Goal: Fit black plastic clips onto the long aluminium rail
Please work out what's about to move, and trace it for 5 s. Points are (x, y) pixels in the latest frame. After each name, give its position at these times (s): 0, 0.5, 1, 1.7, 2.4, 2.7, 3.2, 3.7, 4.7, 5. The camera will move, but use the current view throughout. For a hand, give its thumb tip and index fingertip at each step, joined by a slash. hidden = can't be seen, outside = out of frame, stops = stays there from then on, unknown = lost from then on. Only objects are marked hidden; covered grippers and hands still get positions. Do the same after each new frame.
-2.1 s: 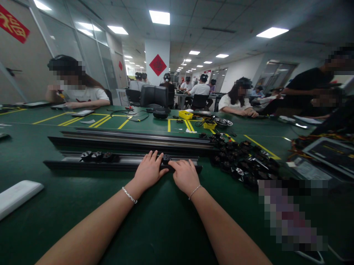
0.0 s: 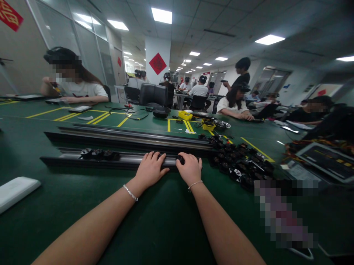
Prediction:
black plastic clip: (181, 159) (186, 159) (189, 159) (194, 158) (221, 157) (233, 159) hidden hidden hidden hidden
black plastic clip: (111, 155) (111, 155) (111, 155) (111, 155) (111, 155) (111, 155) (111, 155) (112, 157) (119, 157) (119, 157)
left hand: (168, 168)/(166, 155) (168, 168)/(166, 154) (168, 169)/(165, 155) (168, 168)/(165, 155) (167, 168)/(165, 154) (166, 168)/(164, 156) (105, 152)/(102, 147) (113, 154)/(109, 153) (120, 155)/(116, 153) (119, 156)/(117, 153)
right hand: (178, 161)/(178, 156) (184, 161)/(183, 156) (188, 161)/(186, 156) (193, 161)/(192, 157) (219, 160)/(219, 154) (232, 162)/(234, 156) (198, 157)/(201, 148) (187, 161)/(188, 155) unknown

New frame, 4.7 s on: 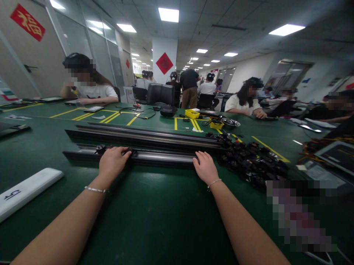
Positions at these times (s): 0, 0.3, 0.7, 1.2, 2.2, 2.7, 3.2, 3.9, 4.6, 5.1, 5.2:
black plastic clip: (130, 153) (130, 153) (130, 152) (132, 153) (141, 154) (150, 154) (154, 154) (161, 155) (166, 155) (169, 155) (170, 155)
left hand: (130, 151)/(127, 149) (130, 151)/(128, 149) (130, 152)/(127, 149) (131, 151)/(129, 149) (143, 153)/(142, 150) (149, 156)/(148, 150) (152, 159)/(153, 150) (158, 167)/(159, 151) (160, 172)/(165, 152) (159, 171)/(163, 157) (159, 170)/(162, 157)

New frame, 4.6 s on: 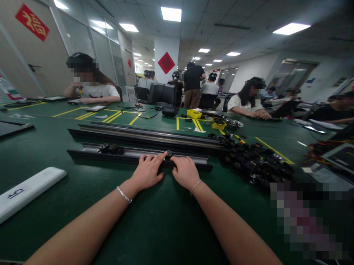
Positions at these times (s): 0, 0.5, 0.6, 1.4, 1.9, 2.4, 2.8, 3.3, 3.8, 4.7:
black plastic clip: (169, 155) (171, 156) (172, 156) (178, 156) (183, 157) (187, 157) (191, 157) (196, 158) (199, 158) (204, 158)
left hand: (162, 173)/(167, 153) (161, 171)/(165, 157) stops
right hand: (175, 167)/(170, 160) (178, 167)/(174, 161) (179, 167)/(174, 161) (186, 167)/(181, 161) (193, 167)/(186, 162) (197, 167)/(190, 163) (203, 168)/(195, 163) (211, 170)/(200, 163) (214, 172)/(202, 163) (219, 172)/(206, 164)

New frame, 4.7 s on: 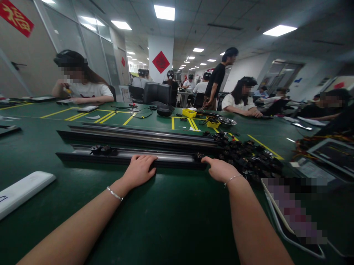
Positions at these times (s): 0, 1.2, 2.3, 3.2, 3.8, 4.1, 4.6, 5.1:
black plastic clip: (107, 149) (107, 149) hidden hidden hidden (114, 150) stops
left hand: (155, 168)/(158, 159) (155, 168)/(158, 159) (129, 150)/(126, 139) (114, 150)/(111, 143) (116, 150)/(116, 144) (116, 149)/(115, 143) (118, 150)/(116, 143) (119, 150)/(118, 143)
right hand: (213, 169)/(201, 162) (198, 157)/(202, 153) (226, 152)/(232, 143) (187, 157)/(185, 151) stops

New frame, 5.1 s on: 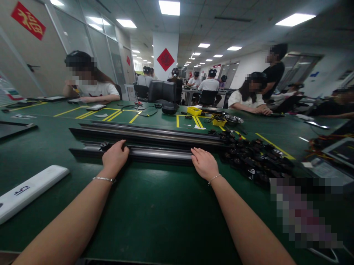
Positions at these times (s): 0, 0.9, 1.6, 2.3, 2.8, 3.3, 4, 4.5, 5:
black plastic clip: (124, 147) (125, 147) (127, 147) (125, 148) (128, 148) (132, 149) (138, 149) stops
black plastic clip: (105, 147) (105, 147) (105, 147) (91, 146) stops
left hand: (126, 147)/(125, 141) (128, 147)/(126, 141) (131, 148)/(126, 143) (131, 149)/(126, 141) (134, 150)/(131, 142) (137, 150)/(132, 143) (142, 152)/(139, 144) (137, 149)/(136, 145) (137, 151)/(137, 147)

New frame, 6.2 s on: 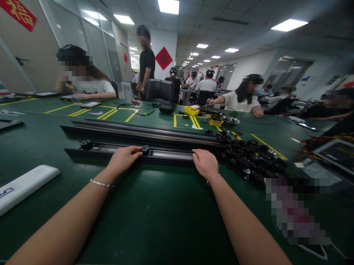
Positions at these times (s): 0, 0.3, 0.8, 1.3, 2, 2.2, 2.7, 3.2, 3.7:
black plastic clip: (146, 150) (148, 150) (151, 151) (153, 151) (155, 152) (157, 152) stops
left hand: (141, 152)/(141, 149) (142, 154)/(143, 149) (146, 156)/(145, 153) (147, 158)/(139, 162) (150, 160)/(146, 164) (152, 161)/(146, 166) (153, 163)/(147, 168) (153, 161)/(149, 168) (153, 163)/(150, 168)
right hand: (194, 154)/(192, 151) (194, 154)/(192, 151) (194, 154)/(192, 151) (194, 153)/(192, 150) (194, 154)/(192, 150) (194, 154)/(192, 151) (185, 157)/(182, 152) (167, 164)/(162, 155) (171, 165)/(162, 156)

